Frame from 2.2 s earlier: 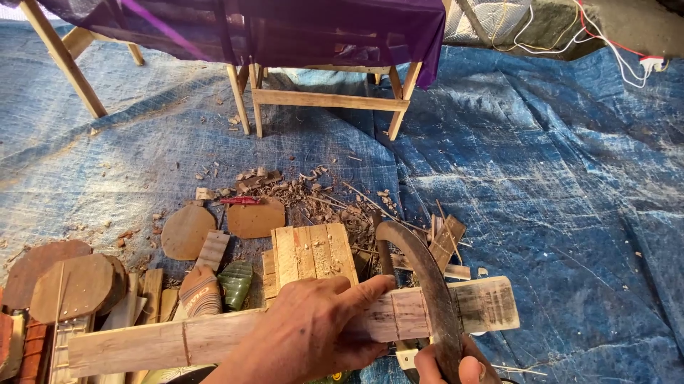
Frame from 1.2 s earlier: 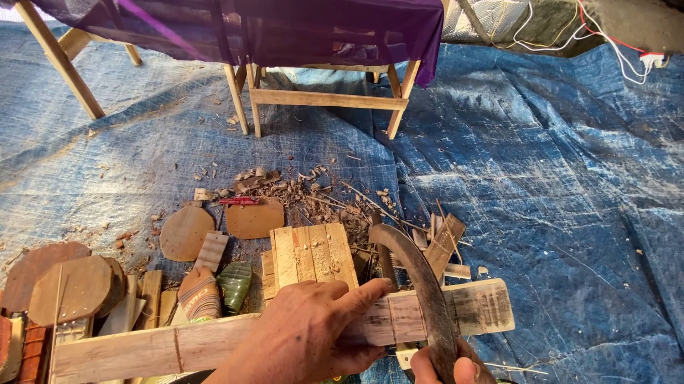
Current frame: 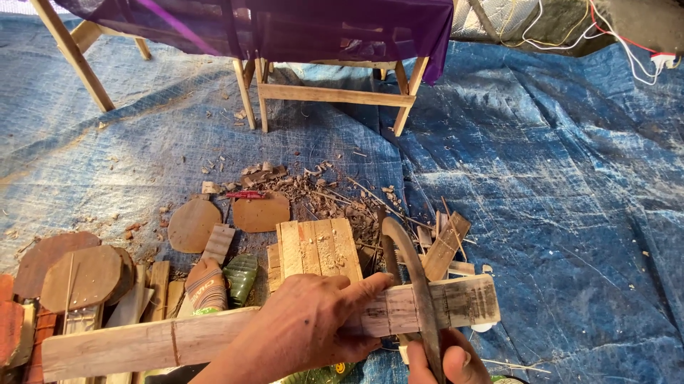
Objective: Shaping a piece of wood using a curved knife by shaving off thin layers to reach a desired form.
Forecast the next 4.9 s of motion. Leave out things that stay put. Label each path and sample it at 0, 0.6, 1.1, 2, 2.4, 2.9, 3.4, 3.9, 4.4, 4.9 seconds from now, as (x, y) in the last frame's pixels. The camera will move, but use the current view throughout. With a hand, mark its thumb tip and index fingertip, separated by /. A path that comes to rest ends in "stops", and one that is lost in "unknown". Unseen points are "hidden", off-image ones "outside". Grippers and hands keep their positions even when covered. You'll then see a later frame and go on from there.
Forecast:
long flat wooden strip: (274, 329) (273, 327) (263, 336) (278, 331) (293, 330) (279, 332) (276, 322) (272, 320) (268, 322) (267, 331)
curved sickle-like knife: (421, 291) (422, 289) (420, 288) (453, 279) (432, 293) (451, 291) (428, 291) (431, 290) (432, 291) (442, 294)
left hand: (368, 344)/(385, 283) (368, 341)/(386, 279) (371, 344)/(383, 289) (376, 347)/(386, 283) (406, 311)/(402, 301) (386, 344)/(400, 286) (381, 331)/(396, 275) (381, 335)/(396, 275) (381, 337)/(395, 278) (382, 344)/(402, 294)
right hand: (465, 346)/(402, 322) (458, 344)/(417, 319) (447, 340)/(412, 309) (492, 305)/(444, 290) (475, 316)/(437, 374) (496, 349)/(430, 328) (453, 337)/(409, 304) (454, 334)/(408, 309) (455, 338)/(412, 305) (478, 352)/(449, 381)

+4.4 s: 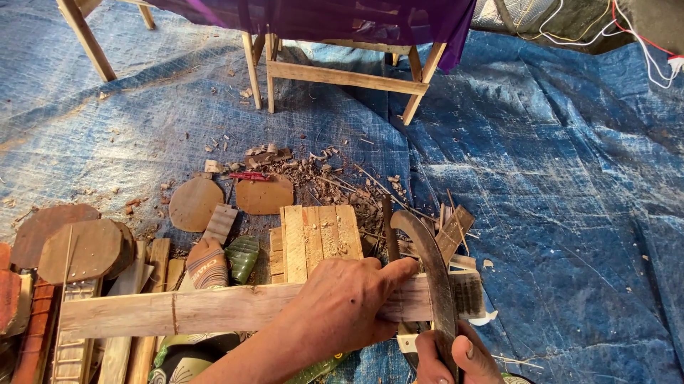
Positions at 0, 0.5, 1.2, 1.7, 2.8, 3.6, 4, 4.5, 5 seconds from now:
long flat wooden strip: (275, 306) (274, 315) (275, 327) (274, 321) (278, 303) (296, 301) (288, 300) (286, 312) (290, 313)
curved sickle-like knife: (440, 284) (448, 288) (455, 286) (453, 284) (443, 279) (454, 281) (450, 281) (459, 289) (456, 285)
left hand: (390, 327)/(407, 270) (391, 335)/(415, 286) (403, 349)/(423, 285) (401, 334)/(416, 277) (396, 309)/(419, 258) (397, 314)/(424, 256) (396, 313)/(425, 254) (405, 337)/(433, 268) (407, 332)/(434, 267)
right hand: (463, 332)/(419, 297) (483, 348)/(451, 374) (486, 348)/(442, 295) (489, 335)/(438, 287) (472, 310)/(418, 288) (483, 319)/(438, 350) (479, 320)/(432, 348) (493, 339)/(439, 296) (486, 332)/(438, 284)

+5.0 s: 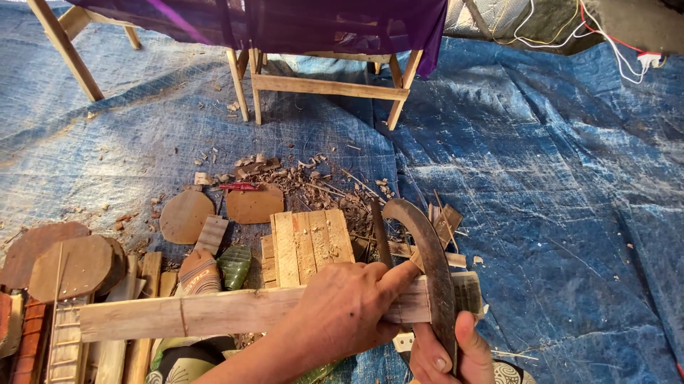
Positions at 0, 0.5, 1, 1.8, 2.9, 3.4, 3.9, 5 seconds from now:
long flat wooden strip: (282, 309) (283, 295) (289, 293) (295, 296) (271, 323) (294, 336) (289, 308) (293, 303)
curved sickle-like knife: (438, 274) (430, 279) (402, 281) (412, 281) (412, 279) (414, 274) (406, 277) (408, 281)
left hand: (394, 321)/(415, 257) (377, 311)/(397, 267) (378, 321)/(387, 281) (382, 331)/(391, 289) (381, 338)/(398, 288) (395, 330)/(404, 266) (383, 331)/(387, 294) (384, 337)/(400, 287)
right hand: (467, 315)/(423, 276) (460, 342)/(429, 322) (406, 360)/(395, 317) (415, 361)/(411, 292) (420, 349)/(412, 308) (422, 336)/(415, 306) (418, 351)/(414, 296) (424, 360)/(419, 298)

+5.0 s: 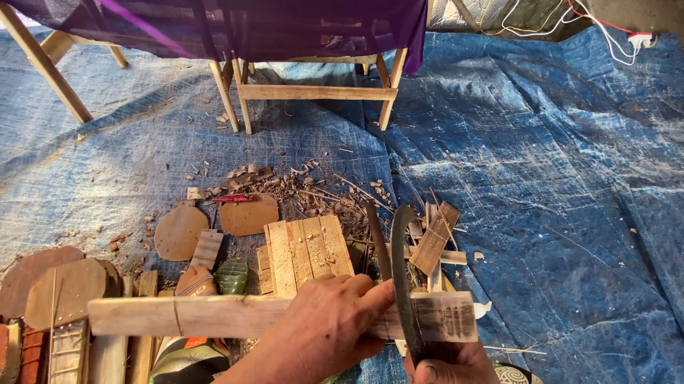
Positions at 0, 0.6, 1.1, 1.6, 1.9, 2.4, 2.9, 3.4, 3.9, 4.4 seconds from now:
long flat wooden strip: (282, 317) (305, 323) (298, 322) (270, 328) (273, 338) (271, 329) (280, 325) (281, 325) stops
curved sickle-like knife: (401, 285) (409, 283) (405, 284) (405, 278) (400, 274) (435, 277) stops
left hand: (378, 346)/(391, 293) (382, 346)/(408, 282) (380, 348)/(398, 292) (382, 337)/(396, 263) (389, 321)/(390, 260) (388, 317)/(402, 256) (394, 323)/(404, 257) stops
right hand: (420, 365)/(413, 301) (428, 365)/(414, 310) (422, 365)/(412, 310) (426, 341)/(411, 306) (409, 326)/(404, 294) (463, 332)/(415, 287) (448, 334)/(412, 297) (444, 335)/(414, 294) (440, 336)/(411, 294) (440, 337)/(413, 304)

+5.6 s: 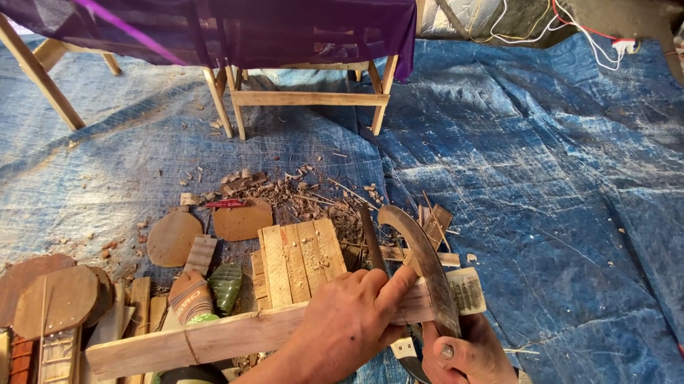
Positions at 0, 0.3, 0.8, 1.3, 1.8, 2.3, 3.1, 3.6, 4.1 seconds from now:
long flat wooden strip: (286, 326) (274, 332) (287, 323) (272, 326) (267, 325) (268, 325) (265, 340) (256, 349) (263, 330)
curved sickle-like knife: (436, 277) (437, 278) (433, 281) (420, 282) (420, 283) (422, 284) (426, 291) (424, 295) (430, 291)
left hand: (402, 326)/(414, 256) (399, 328)/(411, 257) (380, 334)/(394, 272) (375, 328)/(390, 263) (373, 329)/(390, 265) (376, 332)/(392, 265) (377, 348)/(399, 285) (381, 351)/(393, 291) (375, 326)/(385, 263)
right hand: (445, 344)/(422, 293) (449, 329)/(414, 291) (446, 330)/(406, 292) (426, 340)/(399, 333) (429, 341)/(407, 317) (431, 346)/(406, 310) (442, 360)/(423, 303) (430, 349)/(408, 301) (480, 320)/(439, 367)

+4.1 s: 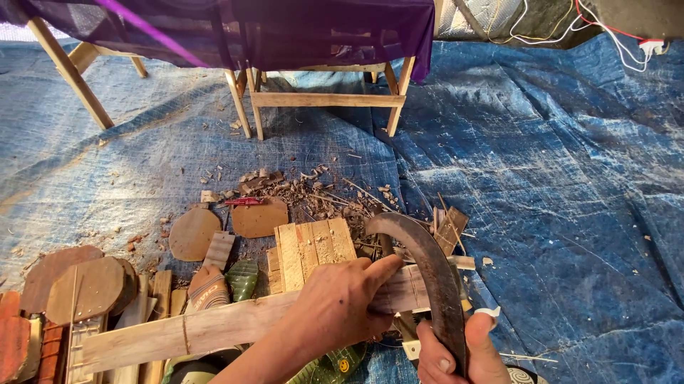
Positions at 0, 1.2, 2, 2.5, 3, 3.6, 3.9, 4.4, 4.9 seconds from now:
long flat wooden strip: (278, 317) (288, 312) (276, 331) (269, 323) (263, 325) (257, 327) (259, 336) (269, 346) (268, 326)
curved sickle-like knife: (441, 286) (406, 287) (404, 279) (420, 287) (414, 286) (414, 285) (414, 289) (401, 284) (431, 285)
left hand: (386, 318)/(397, 257) (384, 329)/(400, 270) (381, 326)/(395, 261) (377, 326)/(392, 263) (378, 321)/(393, 262) (383, 325)/(393, 266) (383, 328)/(392, 273) (384, 319)/(384, 263) (378, 323)/(395, 256)
right hand: (491, 315)/(449, 360) (413, 350)/(401, 327) (415, 328)/(406, 291) (445, 328)/(410, 288) (436, 326)/(413, 286) (437, 327)/(413, 293) (430, 325)/(415, 298) (406, 309)/(407, 298) (459, 309)/(429, 339)

